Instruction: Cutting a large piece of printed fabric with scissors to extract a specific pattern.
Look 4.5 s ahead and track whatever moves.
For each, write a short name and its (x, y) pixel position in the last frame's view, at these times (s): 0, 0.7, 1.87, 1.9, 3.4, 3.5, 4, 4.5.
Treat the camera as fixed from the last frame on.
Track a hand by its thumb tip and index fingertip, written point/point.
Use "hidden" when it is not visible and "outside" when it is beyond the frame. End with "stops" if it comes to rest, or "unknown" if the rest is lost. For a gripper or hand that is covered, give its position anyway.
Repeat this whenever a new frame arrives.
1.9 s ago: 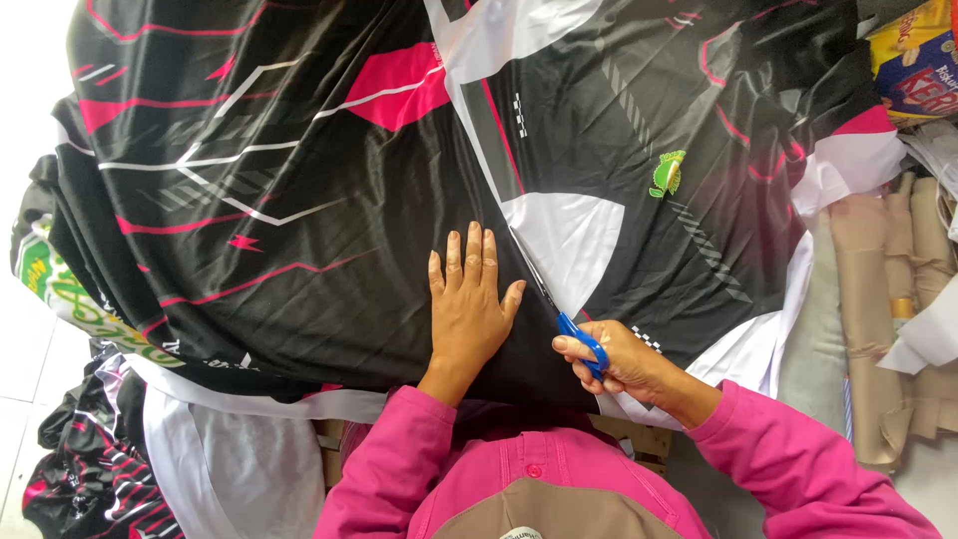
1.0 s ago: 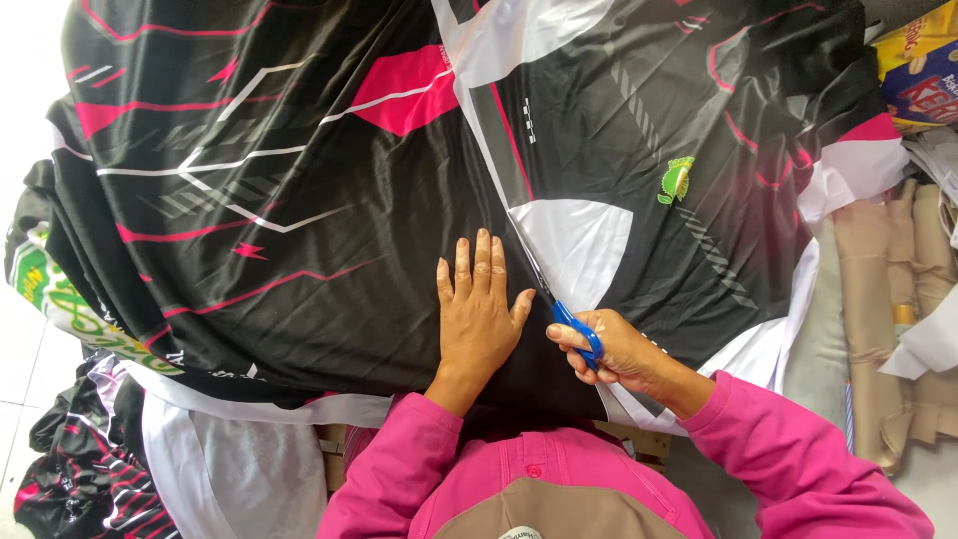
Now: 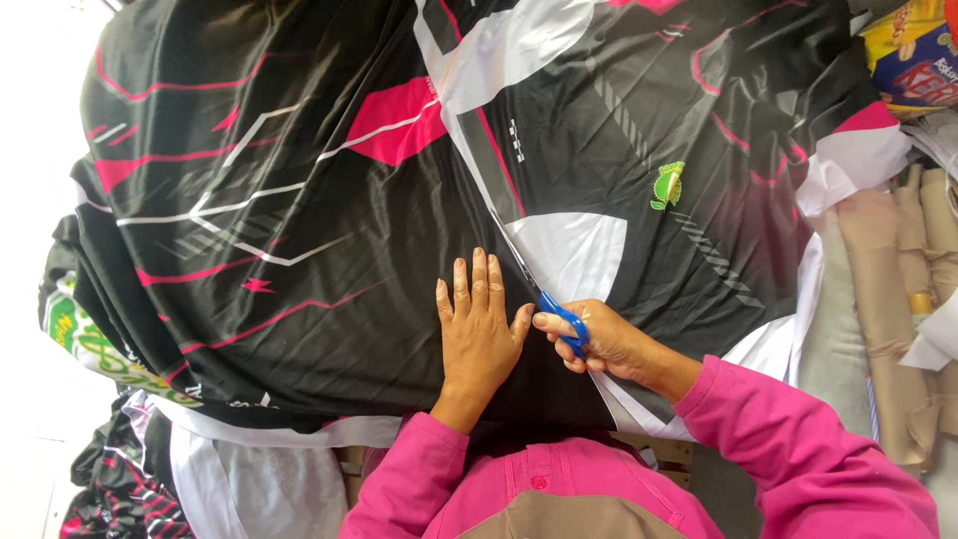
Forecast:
blue-handled scissors: (539, 292) (536, 284) (732, 241) (742, 240) (814, 371) (828, 391) (857, 349) (735, 187)
black, pink and white printed fabric: (457, 213) (457, 209) (507, 195) (508, 198) (537, 242) (544, 252) (541, 258) (535, 223)
left hand: (532, 307)/(492, 258) (530, 308)/(492, 259) (470, 378)/(460, 365) (477, 386)/(462, 371) (641, 493)/(634, 488) (647, 514)/(638, 507) (579, 372)/(581, 370) (322, 244)/(314, 250)
right hand: (534, 315)/(550, 336) (526, 308)/(545, 325) (748, 271)/(766, 260) (757, 275)/(775, 262) (818, 407)/(828, 406) (830, 429)/(843, 427) (808, 383)/(824, 380) (701, 208)/(711, 220)

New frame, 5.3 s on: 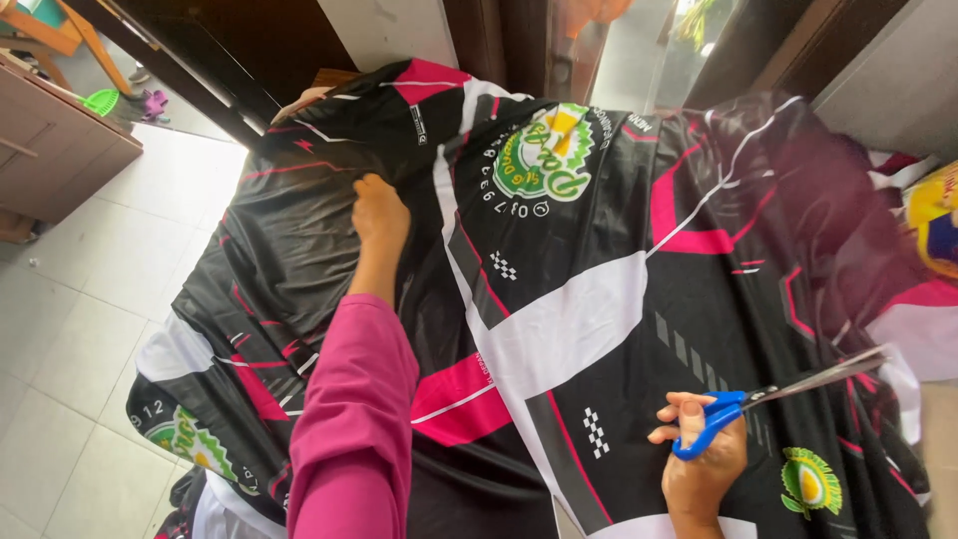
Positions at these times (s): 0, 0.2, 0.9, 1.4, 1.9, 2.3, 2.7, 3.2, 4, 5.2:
blue-handled scissors: (760, 397) (761, 398) (734, 383) (738, 382) (722, 393) (707, 401) outside outside outside outside
black, pink and white printed fabric: (486, 322) (485, 321) (495, 353) (501, 372) (505, 408) (492, 402) (473, 435) (487, 398) (469, 389) (462, 388)
left hand: (389, 194)/(378, 188) (345, 178)/(338, 180) (318, 370)/(309, 381) (470, 509)/(451, 494) outside outside outside (532, 521)/(507, 450) (510, 522)/(486, 455) (508, 521)/(484, 455)
right hand: (691, 399)/(686, 403) (693, 400)/(689, 402) (676, 390)/(685, 399) (677, 393)/(683, 400) (670, 411)/(678, 409) (654, 431)/(666, 430) outside outside outside outside

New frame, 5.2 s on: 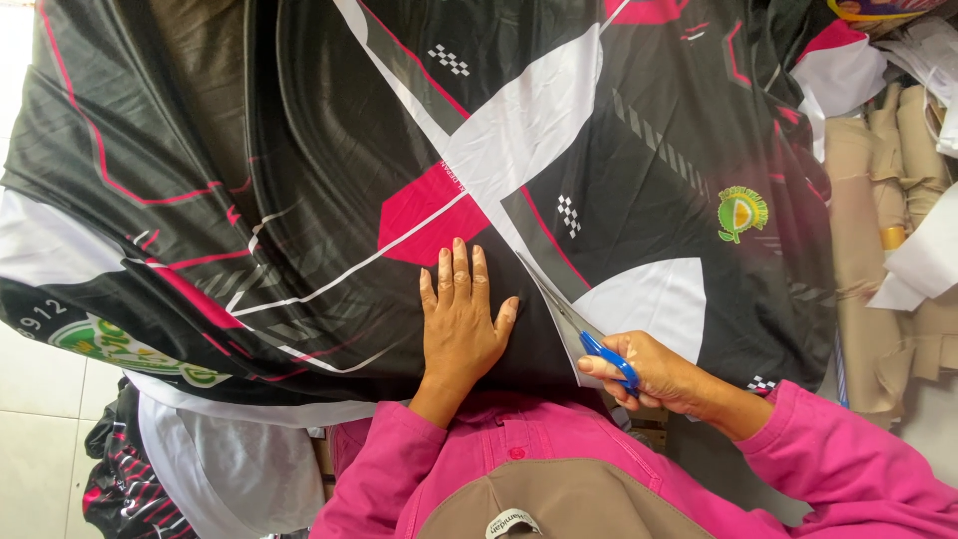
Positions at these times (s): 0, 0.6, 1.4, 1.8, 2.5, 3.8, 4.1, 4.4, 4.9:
blue-handled scissors: (575, 328) (553, 302) (538, 286) (540, 288) (522, 269) (505, 240) (503, 240) (493, 227) (484, 212)
black, pink and white printed fabric: (446, 187) (443, 186) hidden hidden (436, 181) hidden (431, 182) stops
right hand: (577, 362)/(600, 375) (555, 336)/(574, 353) (539, 315)/(557, 332) (542, 321)/(565, 336) (522, 296)/(542, 313) (502, 265)/(523, 282) (500, 266)/(525, 280) (488, 250)/(513, 269) (479, 237)/(505, 254)

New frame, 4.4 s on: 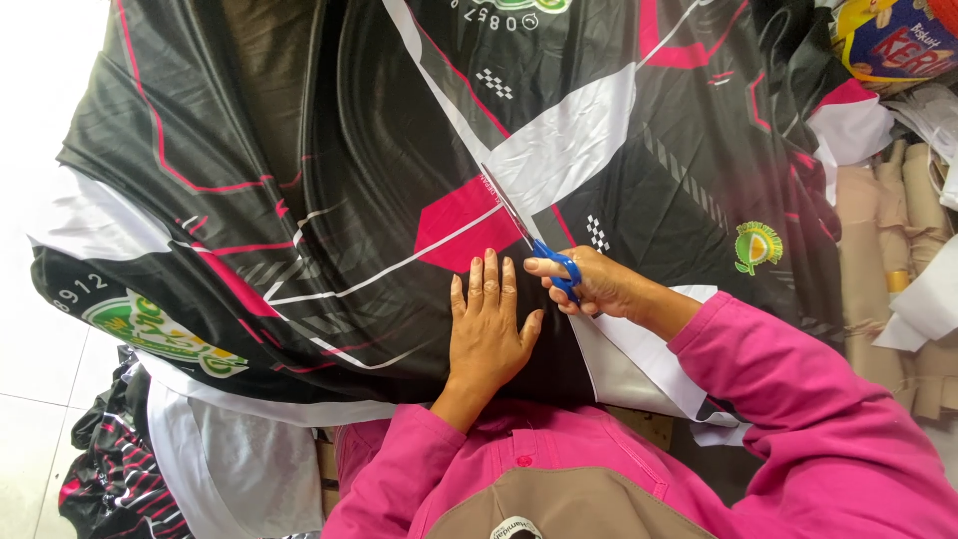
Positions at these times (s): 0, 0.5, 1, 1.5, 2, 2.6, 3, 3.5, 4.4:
blue-handled scissors: (528, 240) (522, 225) (520, 221) (554, 236) (706, 242) (902, 327) (840, 313) (535, 364) (710, 284)
black, pink and white printed fabric: (472, 192) (469, 191) (470, 193) (476, 180) (484, 181) (501, 196) (489, 194) (493, 197) (508, 199)
left hand: (541, 313)/(509, 260) (540, 313)/(510, 260) (541, 313)/(509, 260) (512, 304)/(496, 265) (336, 311)/(326, 321) (483, 451)/(470, 448) (237, 242)/(221, 243) (85, 280)/(74, 285) (559, 360)/(556, 358)
right hand: (523, 261)/(544, 281) (517, 248)/(537, 266) (514, 242)/(537, 262) (542, 271)/(565, 278) (711, 281)/(727, 277) (900, 331)/(909, 341) (793, 325)/(809, 331) (552, 388)/(575, 385) (715, 307)/(740, 310)

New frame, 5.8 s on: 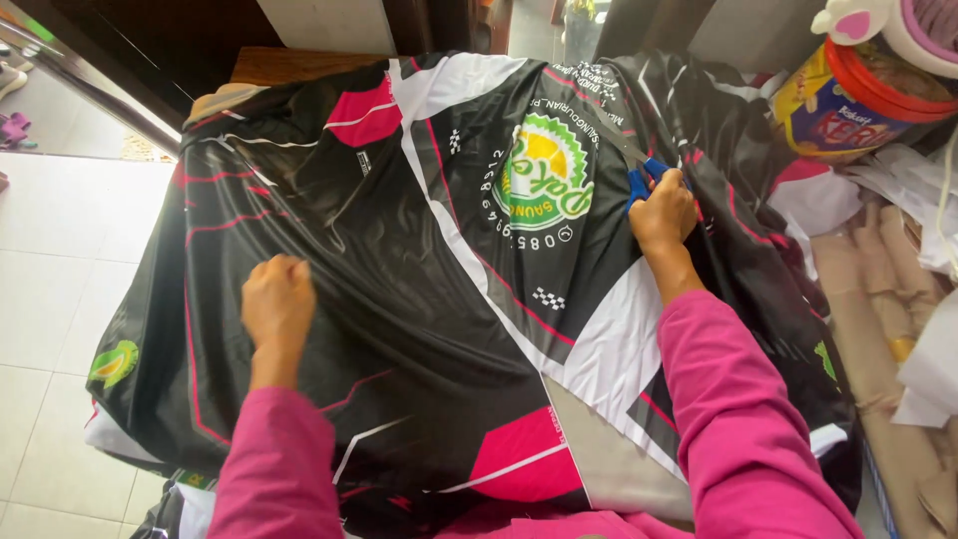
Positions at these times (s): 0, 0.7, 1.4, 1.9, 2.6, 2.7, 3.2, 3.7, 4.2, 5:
blue-handled scissors: (644, 168) (704, 157) (689, 148) (688, 150) (768, 157) (737, 153) (656, 419) (631, 448) (583, 418) (562, 400)
black, pink and white printed fabric: (464, 292) (471, 248) (465, 265) (460, 272) (455, 281) (458, 283) (468, 295) (463, 292) (452, 299) (442, 306)
left hand: (301, 267)/(293, 272) (389, 122)/(383, 122) (303, 231)/(290, 250) (315, 227)/(305, 234) (527, 366)/(518, 324) (522, 374)/(516, 332) (523, 380)/(529, 348) (525, 395)/(500, 350) stops
right hand: (650, 184)/(661, 186) (700, 178)/(712, 182) (691, 175)/(703, 187) (693, 176)/(703, 186) (724, 156)/(736, 158) (686, 181)/(702, 169) (677, 436)/(684, 439) (636, 489)/(649, 496) (578, 448)/(601, 468) (559, 426)/(584, 447)

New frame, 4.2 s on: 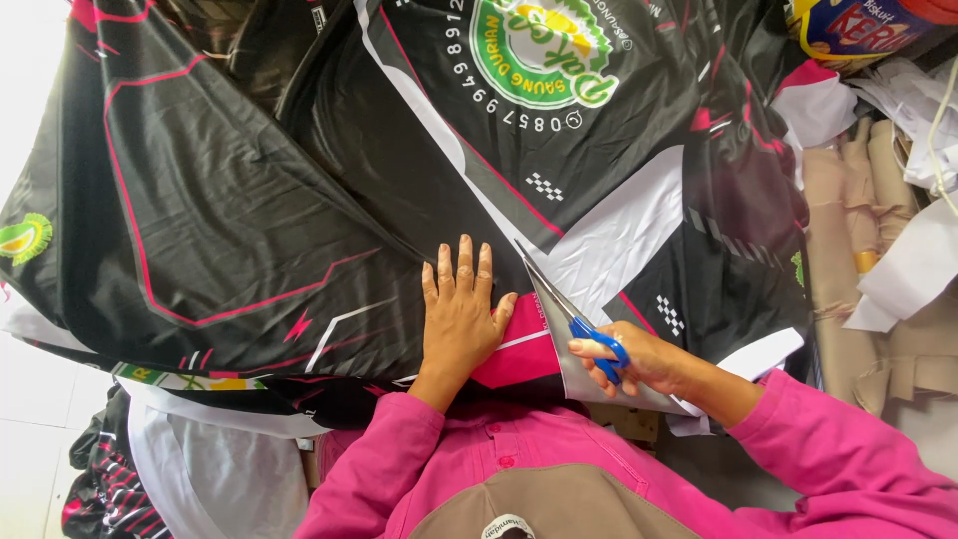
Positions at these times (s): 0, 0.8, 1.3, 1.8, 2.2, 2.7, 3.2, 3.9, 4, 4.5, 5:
blue-handled scissors: (573, 316) (554, 298) (556, 299) (543, 283) (534, 274) (526, 266) (520, 253) (511, 242) (508, 237) (499, 229) (492, 221)
black, pink and white printed fabric: (442, 187) (431, 194) (431, 197) (427, 197) (425, 196) (421, 195) (419, 197) (417, 199) (416, 198) (415, 197) (419, 189)
right hand: (567, 344)/(587, 363) (550, 322)/(572, 344) (553, 330)/(577, 345) (539, 312)/(559, 329) (531, 300)/(549, 319) (522, 292)/(545, 310) (517, 278)/(540, 296) (508, 270)/(534, 285) (504, 263)/(530, 281) (494, 254)/(518, 273) (483, 243)/(508, 262)

